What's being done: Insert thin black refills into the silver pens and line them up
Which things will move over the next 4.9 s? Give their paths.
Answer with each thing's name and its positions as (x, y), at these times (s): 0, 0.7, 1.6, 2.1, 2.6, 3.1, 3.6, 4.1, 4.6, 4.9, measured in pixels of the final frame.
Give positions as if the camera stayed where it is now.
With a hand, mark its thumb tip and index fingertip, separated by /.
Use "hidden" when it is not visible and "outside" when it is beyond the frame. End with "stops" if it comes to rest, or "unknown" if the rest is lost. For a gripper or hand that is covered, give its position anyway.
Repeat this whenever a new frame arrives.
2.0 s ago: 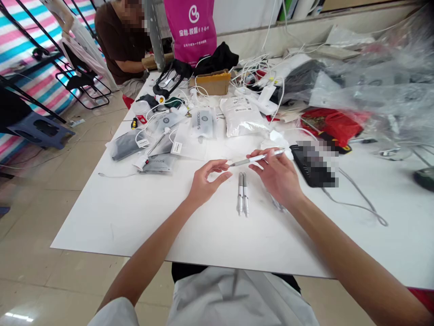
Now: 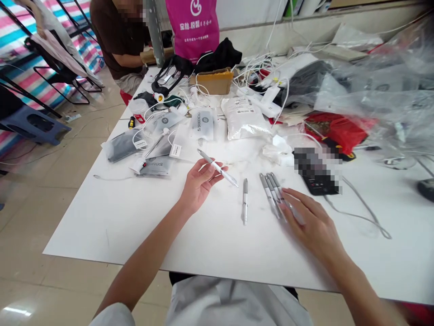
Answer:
silver pen: (290, 207) (282, 191) (282, 191) (282, 191) (282, 191) (282, 191) hidden hidden hidden hidden
silver pen: (218, 168) (236, 172) (233, 181) (234, 181) (233, 181) (217, 171) (215, 169) (217, 173) (212, 168) (216, 171)
left hand: (215, 167)/(214, 163) (226, 179)/(225, 161) (230, 181)/(228, 169) (232, 180)/(229, 179) (232, 179)/(223, 183) (222, 169)/(218, 173) (218, 167)/(217, 168) (230, 177)/(226, 175) (222, 168)/(220, 174) (227, 172)/(224, 177)
right hand: (282, 207)/(278, 192) (244, 178)/(239, 182) (241, 187)/(238, 190) (240, 188)/(241, 187) (239, 188)/(240, 188) (242, 185)/(236, 179) (245, 182)/(238, 177) stops

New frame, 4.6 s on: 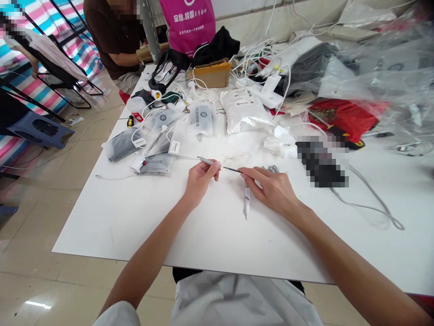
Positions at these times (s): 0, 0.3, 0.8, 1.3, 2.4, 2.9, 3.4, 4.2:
white pen barrel: (255, 180) (253, 181) (252, 177) (258, 167) (260, 168) (266, 168) (269, 162) (257, 181)
left hand: (221, 162)/(220, 168) (227, 166)/(224, 172) (224, 164)/(225, 168) (222, 164)/(228, 165) (218, 164)/(223, 166) (216, 163)/(221, 165) (217, 163)/(220, 165) (223, 165)/(231, 168)
right hand: (247, 175)/(239, 173) (246, 177)/(238, 173) (244, 178)/(244, 172) (250, 174)/(262, 162) (254, 175)/(260, 162) (258, 175)/(269, 163) (262, 164)/(258, 156) (244, 178)/(241, 178)

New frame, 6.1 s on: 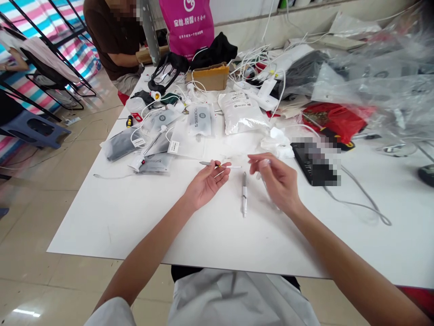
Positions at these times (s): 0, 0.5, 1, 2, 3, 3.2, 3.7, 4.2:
white pen barrel: (263, 165) (278, 155) (251, 177) (261, 179) (270, 178) (269, 180) (261, 183) (266, 177)
thin black refill: (228, 167) (227, 164) (230, 170) (233, 174) stops
left hand: (214, 161)/(219, 165) (212, 161)/(216, 164) (218, 163)/(222, 167) (223, 165)/(227, 170) (224, 165)/(229, 168) (223, 165)/(228, 169) (220, 164)/(224, 170) (220, 166)/(225, 171)
right hand: (263, 162)/(249, 158) (280, 142)/(277, 149) (251, 160)/(247, 167) (242, 178)/(237, 174) (246, 175)/(243, 171) (245, 176)/(242, 172) (242, 177)/(238, 170) (245, 175)/(243, 166)

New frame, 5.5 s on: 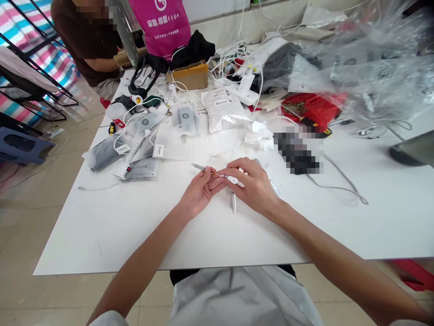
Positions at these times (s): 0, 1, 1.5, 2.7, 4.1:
silver pen: (201, 168) (196, 167) (196, 167) (193, 164) (191, 166)
white pen barrel: (232, 179) (239, 177) (238, 177) (234, 176) (240, 169)

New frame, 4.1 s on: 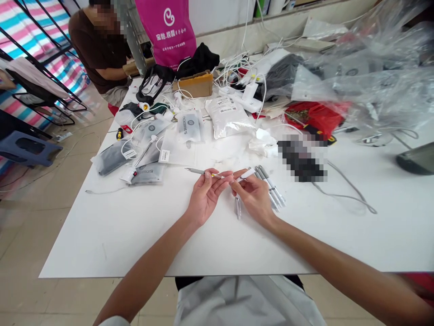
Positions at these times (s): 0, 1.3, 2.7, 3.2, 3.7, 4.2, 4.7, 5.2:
silver pen: (197, 171) (174, 160) (183, 163) (185, 163) (186, 162) (184, 162) (180, 161) (193, 164)
white pen barrel: (245, 175) (217, 174) (231, 170) (230, 170) (230, 168) (230, 165) (228, 154) (230, 173)
thin black refill: (218, 176) (187, 163) (200, 168) (203, 170) (204, 173) (204, 171) (201, 167) (213, 171)
left hand: (210, 170)/(217, 173) (178, 158)/(183, 156) (190, 161)/(196, 162) (193, 162)/(201, 164) (195, 163)/(205, 166) (194, 162)/(203, 166) (193, 161)/(202, 164) (204, 166)/(212, 168)
right hand: (228, 179)/(231, 183) (215, 181)/(211, 176) (219, 171)/(216, 174) (218, 173)/(217, 175) (219, 173)/(225, 175) (223, 167)/(224, 175) (237, 159)/(235, 155) (229, 179)/(222, 172)

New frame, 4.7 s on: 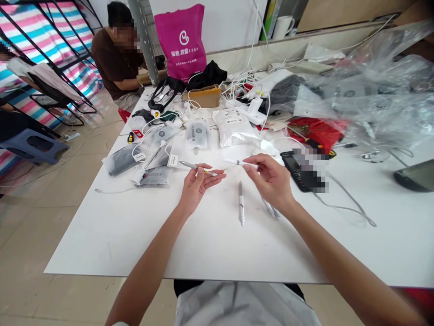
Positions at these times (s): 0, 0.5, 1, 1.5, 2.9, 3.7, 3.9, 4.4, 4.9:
silver pen: (191, 166) (202, 169) (202, 170) (202, 170) (199, 169) (201, 170) (203, 170) (202, 169) (199, 169)
white pen barrel: (236, 162) (238, 180) (235, 182) (236, 182) (239, 182) (254, 176) (248, 181) (238, 182) (238, 184)
thin black refill: (210, 172) (221, 176) (220, 177) (220, 179) (217, 177) (219, 178) (220, 179) (219, 178) (217, 177)
left hand: (204, 167)/(210, 169) (213, 171)/(219, 174) (214, 172)/(219, 175) (213, 172)/(219, 175) (209, 169)/(216, 172) (211, 170)/(217, 174) (213, 171)/(219, 174) (212, 171)/(218, 174) (209, 170)/(216, 173)
right hand: (244, 167)/(242, 163) (236, 184)/(230, 178) (236, 186)/(226, 177) (238, 186)/(229, 176) (239, 186)/(232, 174) (244, 177)/(240, 170) (241, 181)/(235, 174) (238, 186)/(231, 179) (238, 187)/(230, 179)

